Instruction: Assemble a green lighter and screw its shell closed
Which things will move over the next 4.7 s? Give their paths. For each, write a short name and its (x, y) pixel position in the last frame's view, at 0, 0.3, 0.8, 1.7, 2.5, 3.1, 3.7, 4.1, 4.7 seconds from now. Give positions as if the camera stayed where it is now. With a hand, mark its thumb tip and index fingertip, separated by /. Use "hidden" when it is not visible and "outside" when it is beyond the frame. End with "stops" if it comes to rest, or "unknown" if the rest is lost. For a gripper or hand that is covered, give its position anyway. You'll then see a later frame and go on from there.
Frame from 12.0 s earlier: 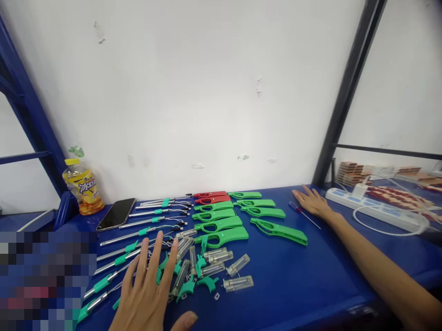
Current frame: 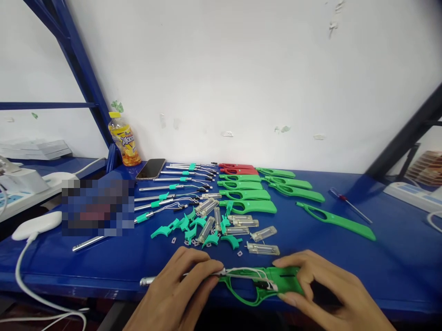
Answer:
metal nozzle tube with teal collar and wires: (185, 277) (186, 277) (186, 277) (185, 278) (186, 277) (188, 277) (191, 276) (196, 266) (202, 266)
left hand: (211, 276)/(224, 264) (210, 280)/(225, 269) (205, 278)/(221, 265) (201, 282)/(220, 278) (204, 279)/(222, 268) (196, 285)/(224, 270) (202, 283)/(231, 266) (204, 277)/(225, 258) (205, 233)/(211, 236)
right hand: (282, 288)/(308, 302) (280, 285)/(306, 300) (282, 288)/(309, 303) (283, 289)/(309, 303) (284, 288)/(311, 302) (284, 288)/(312, 304) (285, 289)/(312, 304) (284, 284)/(311, 300) (282, 286)/(290, 282)

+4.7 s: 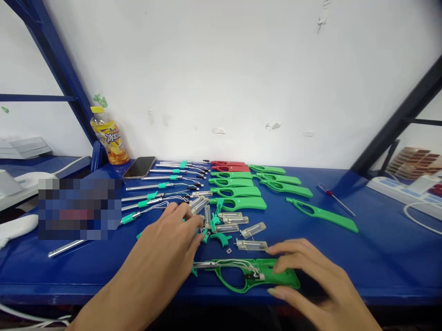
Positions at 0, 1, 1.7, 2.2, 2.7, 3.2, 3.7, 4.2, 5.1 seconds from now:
teal plastic trigger: (204, 236) (202, 238) (205, 238) (226, 260) (236, 275) (242, 274) stops
left hand: (195, 232)/(201, 235) (189, 236)/(201, 231) (194, 238)/(201, 236) (198, 252)/(217, 257) (197, 274)/(219, 279) (205, 274)/(227, 277) (198, 273)/(231, 271) (202, 272)/(235, 267) (215, 267)/(235, 264)
right hand: (270, 283)/(277, 278) (270, 284)/(274, 278) (270, 284)/(272, 279) (269, 283)/(272, 277) (270, 285)/(263, 277) (269, 283)/(257, 271) (270, 284)/(260, 274) (271, 283)/(260, 272) (258, 275)/(258, 278)

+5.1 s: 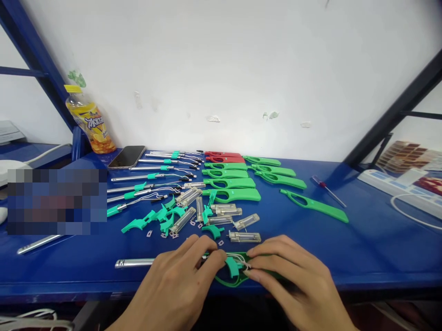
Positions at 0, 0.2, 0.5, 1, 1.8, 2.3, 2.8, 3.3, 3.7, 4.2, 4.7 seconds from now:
left hand: (205, 260)/(225, 256) (201, 259)/(226, 259) (205, 262)/(223, 264) (208, 265)/(227, 269) (203, 267)/(229, 262) (196, 263)/(230, 255) (198, 267)/(228, 252) (203, 267)/(229, 254) (222, 274)/(230, 266) (226, 274)/(233, 265) (227, 271)/(233, 265)

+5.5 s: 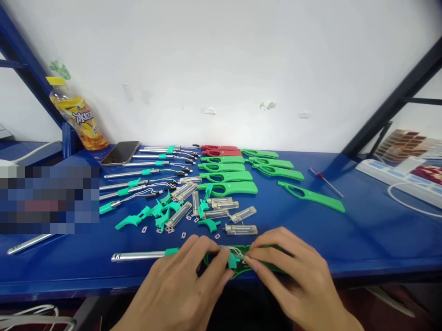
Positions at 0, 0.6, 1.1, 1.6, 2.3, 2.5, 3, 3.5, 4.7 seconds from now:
left hand: (220, 268)/(229, 256) (221, 268)/(228, 262) (220, 273)/(230, 264) (180, 250)/(196, 248) (188, 252)/(208, 244) (206, 253)/(218, 245) (199, 254)/(220, 249) (199, 252)/(219, 251) (198, 252)/(225, 241)
right hand: (252, 254)/(248, 263) (252, 248)/(249, 255) (249, 246)/(246, 257) (234, 273)/(235, 251) (232, 282)/(229, 245) (232, 278)/(229, 250) stops

